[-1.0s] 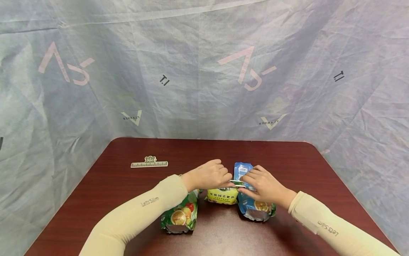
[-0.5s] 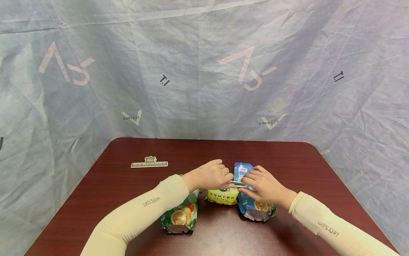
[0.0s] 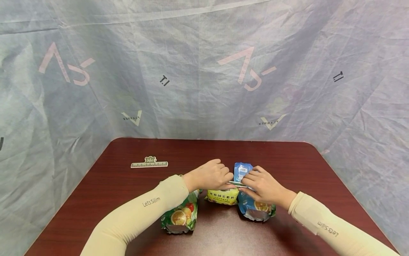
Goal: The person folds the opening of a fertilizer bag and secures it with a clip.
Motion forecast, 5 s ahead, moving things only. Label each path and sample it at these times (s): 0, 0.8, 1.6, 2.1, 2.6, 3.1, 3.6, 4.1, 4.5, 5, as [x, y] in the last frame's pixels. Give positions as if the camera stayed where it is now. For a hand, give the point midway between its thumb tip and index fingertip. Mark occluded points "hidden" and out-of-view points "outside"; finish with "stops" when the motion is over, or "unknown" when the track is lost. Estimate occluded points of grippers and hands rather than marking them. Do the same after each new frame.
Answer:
white piano-pattern bag clip: [231, 183] [223, 182] [222, 182] [222, 182] [222, 183] [221, 182] [220, 180] stops
left hand: [230, 184] [221, 182] [207, 184] [207, 183] [207, 185] [206, 186] stops
right hand: [243, 190] [242, 189] [242, 189] [242, 188] [242, 190] [240, 189] [239, 188] [237, 186] stops

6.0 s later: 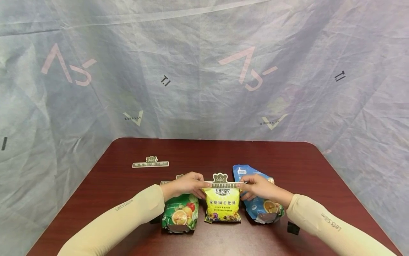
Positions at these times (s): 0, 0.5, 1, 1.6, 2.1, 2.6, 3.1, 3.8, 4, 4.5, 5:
left hand: [207, 188] [208, 188] [211, 188] [212, 184] [212, 185] [212, 183] [211, 184] [213, 187] [213, 188] [213, 185] [216, 176]
right hand: [240, 189] [241, 191] [240, 190] [238, 189] [237, 188] [237, 188] [237, 188] [237, 186] [236, 185] [238, 188] [247, 181]

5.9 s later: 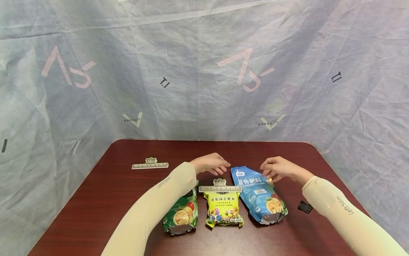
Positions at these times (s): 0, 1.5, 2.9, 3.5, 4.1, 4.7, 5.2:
blue fertilizer bag: [259, 195] [260, 194] [260, 194] [261, 193] [264, 190] stops
left hand: [230, 166] [237, 166] [240, 169] [244, 168] [247, 164] [248, 162] [247, 160]
right hand: [262, 168] [265, 172] [264, 176] [269, 175] [273, 171] [275, 167] [275, 166]

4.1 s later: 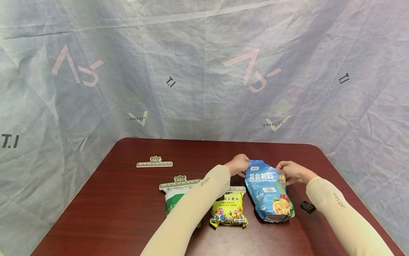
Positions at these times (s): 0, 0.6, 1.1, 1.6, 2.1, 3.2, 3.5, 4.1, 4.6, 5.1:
left hand: [252, 165] [253, 162] [251, 161] [253, 160] [254, 160] [255, 157] [256, 158] [260, 162] [262, 166] [262, 166]
right hand: [278, 172] [279, 168] [280, 167] [282, 166] [284, 167] [288, 164] [290, 165] [295, 169] [299, 174] [300, 176]

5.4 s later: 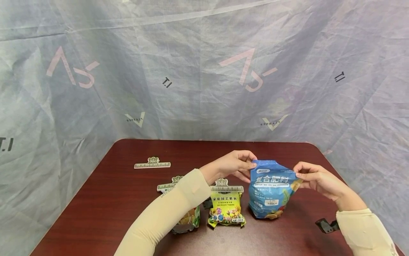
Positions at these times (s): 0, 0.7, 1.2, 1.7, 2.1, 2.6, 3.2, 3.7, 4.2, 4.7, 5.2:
left hand: [258, 166] [256, 164] [255, 163] [257, 161] [263, 163] [269, 177] [267, 175] [266, 175] [266, 176] stops

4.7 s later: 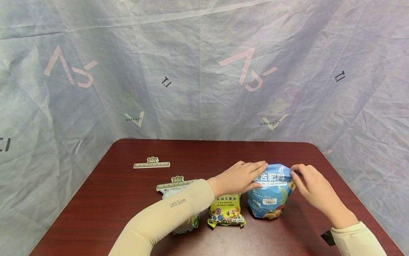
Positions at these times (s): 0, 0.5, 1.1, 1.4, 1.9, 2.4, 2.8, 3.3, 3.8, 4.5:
left hand: [266, 177] [264, 178] [260, 178] [260, 178] [261, 178] [261, 179] [260, 180] [261, 181] [261, 182] [255, 179]
right hand: [294, 174] [293, 176] [293, 175] [293, 175] [289, 174] [277, 181] stops

